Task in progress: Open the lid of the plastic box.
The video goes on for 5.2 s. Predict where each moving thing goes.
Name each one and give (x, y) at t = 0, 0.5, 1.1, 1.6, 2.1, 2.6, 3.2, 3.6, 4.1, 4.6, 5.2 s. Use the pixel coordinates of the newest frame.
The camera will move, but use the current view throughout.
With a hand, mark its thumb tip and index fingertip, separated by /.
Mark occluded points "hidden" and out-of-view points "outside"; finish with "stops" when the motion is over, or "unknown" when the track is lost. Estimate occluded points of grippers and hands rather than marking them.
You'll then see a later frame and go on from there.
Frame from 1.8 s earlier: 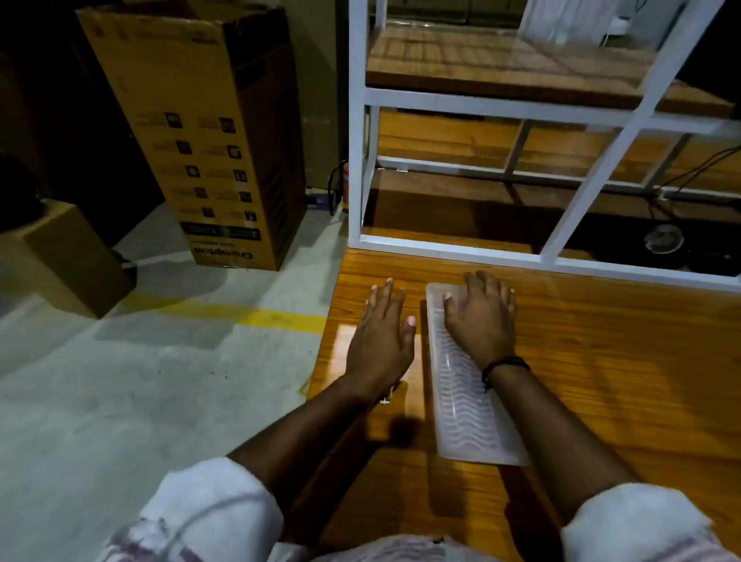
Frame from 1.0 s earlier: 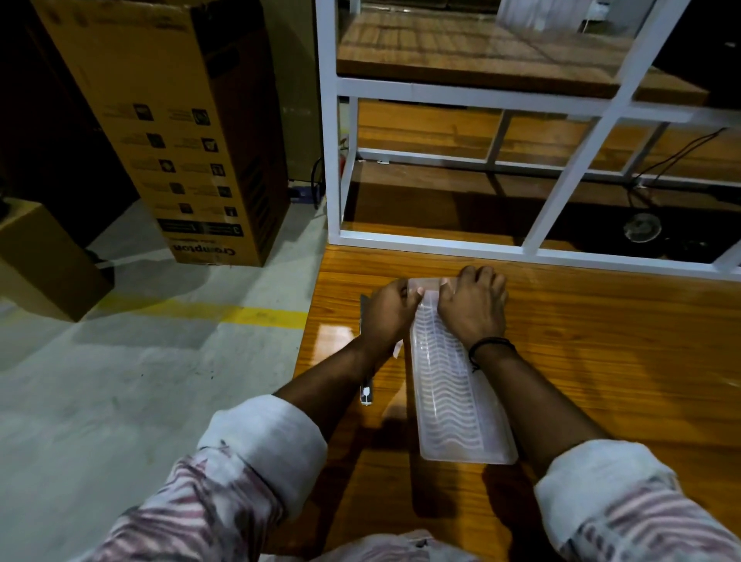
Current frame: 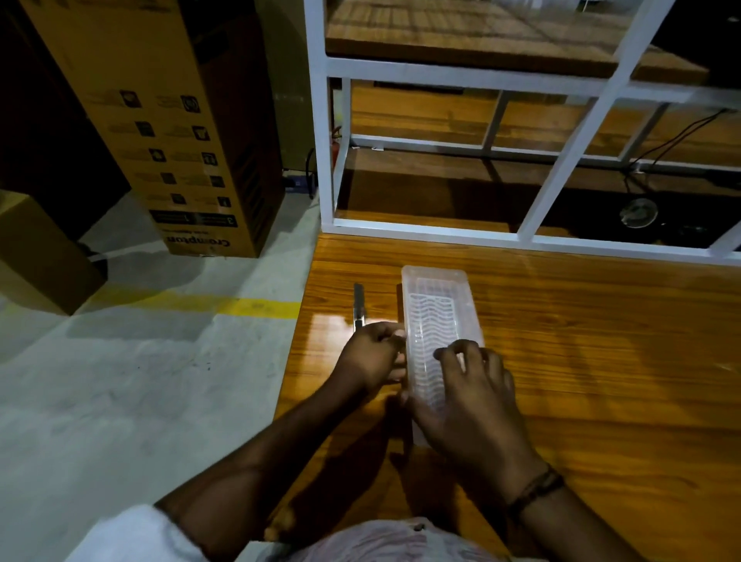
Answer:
translucent plastic lid: (446, 348) (443, 348) (439, 350) (436, 353) (440, 353) (451, 350) (469, 346) (461, 346) (472, 347) (491, 313) (509, 342)
left hand: (400, 333)/(411, 339) (401, 347)/(412, 335) (405, 354)/(410, 327) (406, 350)/(410, 326) (397, 354)/(410, 336) (392, 355)/(416, 342) (423, 352)/(429, 350) (398, 363)/(416, 354) (405, 366)/(421, 362) (417, 361)/(413, 360) (396, 349)/(400, 344)
right hand: (401, 394)/(433, 354) (394, 438)/(425, 346) (401, 448)/(418, 347) (486, 443)/(421, 365) (387, 411)/(422, 345) (403, 384)/(436, 332) (422, 372)/(447, 329) (407, 378)/(439, 329) (427, 376)/(446, 351) (458, 345)/(468, 331) (544, 358)/(547, 329)

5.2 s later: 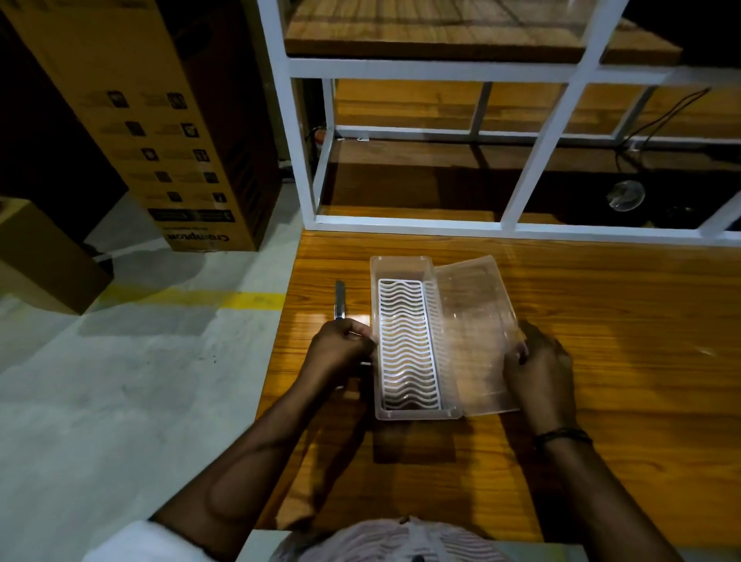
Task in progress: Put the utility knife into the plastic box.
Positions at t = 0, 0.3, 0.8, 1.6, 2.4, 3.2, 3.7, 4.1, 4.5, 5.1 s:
utility knife: (339, 319) (339, 325) (341, 330) (365, 304) (421, 307) (402, 304) (393, 307) (411, 309) (407, 320) (406, 319)
left hand: (370, 346)/(373, 342) (351, 332)/(341, 333) (345, 320)/(334, 320) (377, 283)/(367, 291) (433, 389)/(415, 297) (417, 381)/(392, 283) (409, 377)/(384, 284) (416, 374)/(400, 293) (384, 362)/(376, 311) (381, 369)/(380, 316)
right hand: (516, 350)/(520, 321) (511, 353)/(526, 341) (496, 354)/(495, 337) (450, 307)/(443, 298) (425, 288)/(414, 291) (405, 293)/(397, 268) (396, 321)/(397, 281) (411, 324)/(417, 282) (407, 336)/(400, 301) (400, 340)/(399, 322)

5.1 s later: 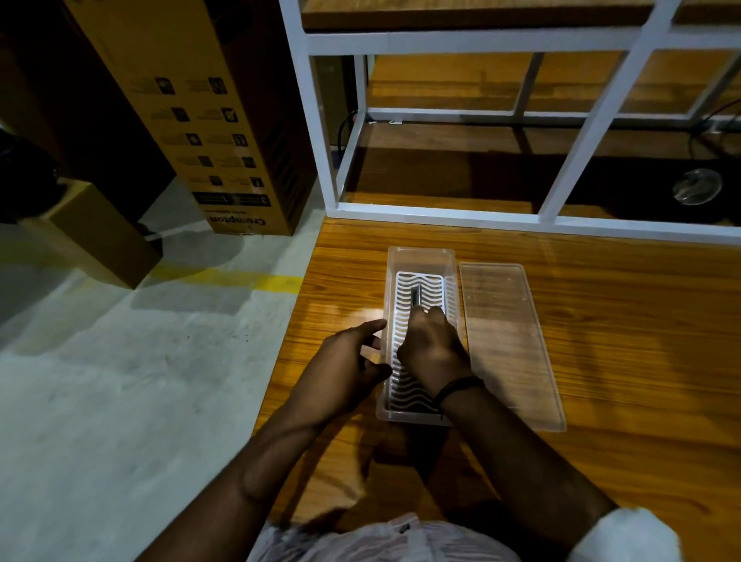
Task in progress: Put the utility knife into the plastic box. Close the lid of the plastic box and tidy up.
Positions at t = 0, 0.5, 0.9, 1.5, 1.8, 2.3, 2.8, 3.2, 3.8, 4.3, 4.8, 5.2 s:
translucent plastic lid: (507, 342) (507, 342) (503, 341) (509, 330) (464, 312) (426, 328) (412, 329) stops
left hand: (387, 368)/(390, 313) (393, 368)/(393, 312) (392, 367)/(392, 313) (391, 366)/(387, 312) (390, 367)/(388, 314) (380, 351)/(394, 325) (374, 350)/(368, 328) (373, 399)/(370, 384) (368, 379)/(367, 376) (381, 303)/(376, 298) (384, 304)/(386, 247) (385, 304)/(387, 241)
right hand: (412, 339)/(413, 319) (424, 331)/(425, 303) (484, 367)/(542, 340) (508, 324)/(503, 280) (443, 317)/(449, 277) (381, 348)/(416, 299) (434, 349)/(448, 319) (436, 401)/(445, 405) (439, 388)/(449, 395) (449, 309)/(446, 312) (438, 302)/(449, 245) (431, 299)/(434, 246)

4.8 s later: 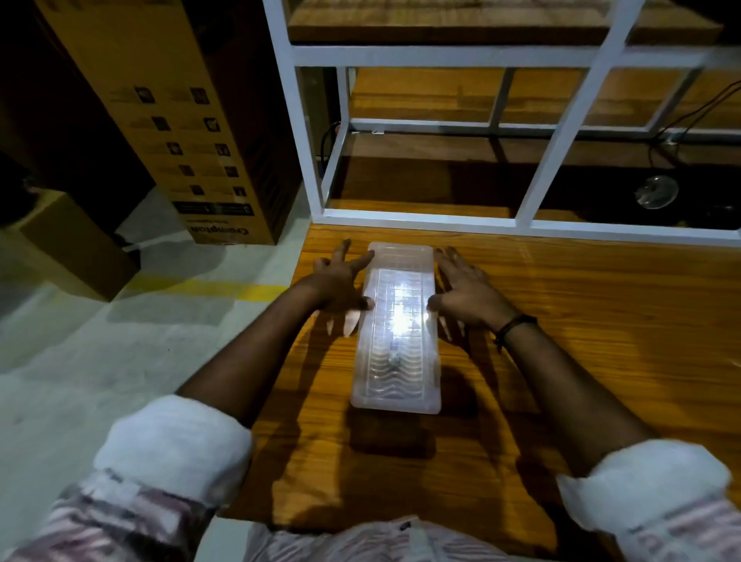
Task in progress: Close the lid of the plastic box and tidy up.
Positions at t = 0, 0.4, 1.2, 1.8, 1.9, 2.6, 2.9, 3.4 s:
left hand: (371, 305)/(371, 250) (372, 306)/(373, 245) (371, 304)/(377, 286) (358, 385)/(374, 284) (357, 387)/(373, 283) (346, 401)/(364, 331) (343, 395)/(363, 330) (351, 397)/(366, 334)
right hand: (423, 302)/(433, 247) (417, 299)/(418, 249) (427, 310)/(425, 289) (421, 394)/(424, 298) (421, 405)/(424, 297) (420, 403)/(423, 359) (420, 398)/(425, 364) (407, 400)/(422, 371)

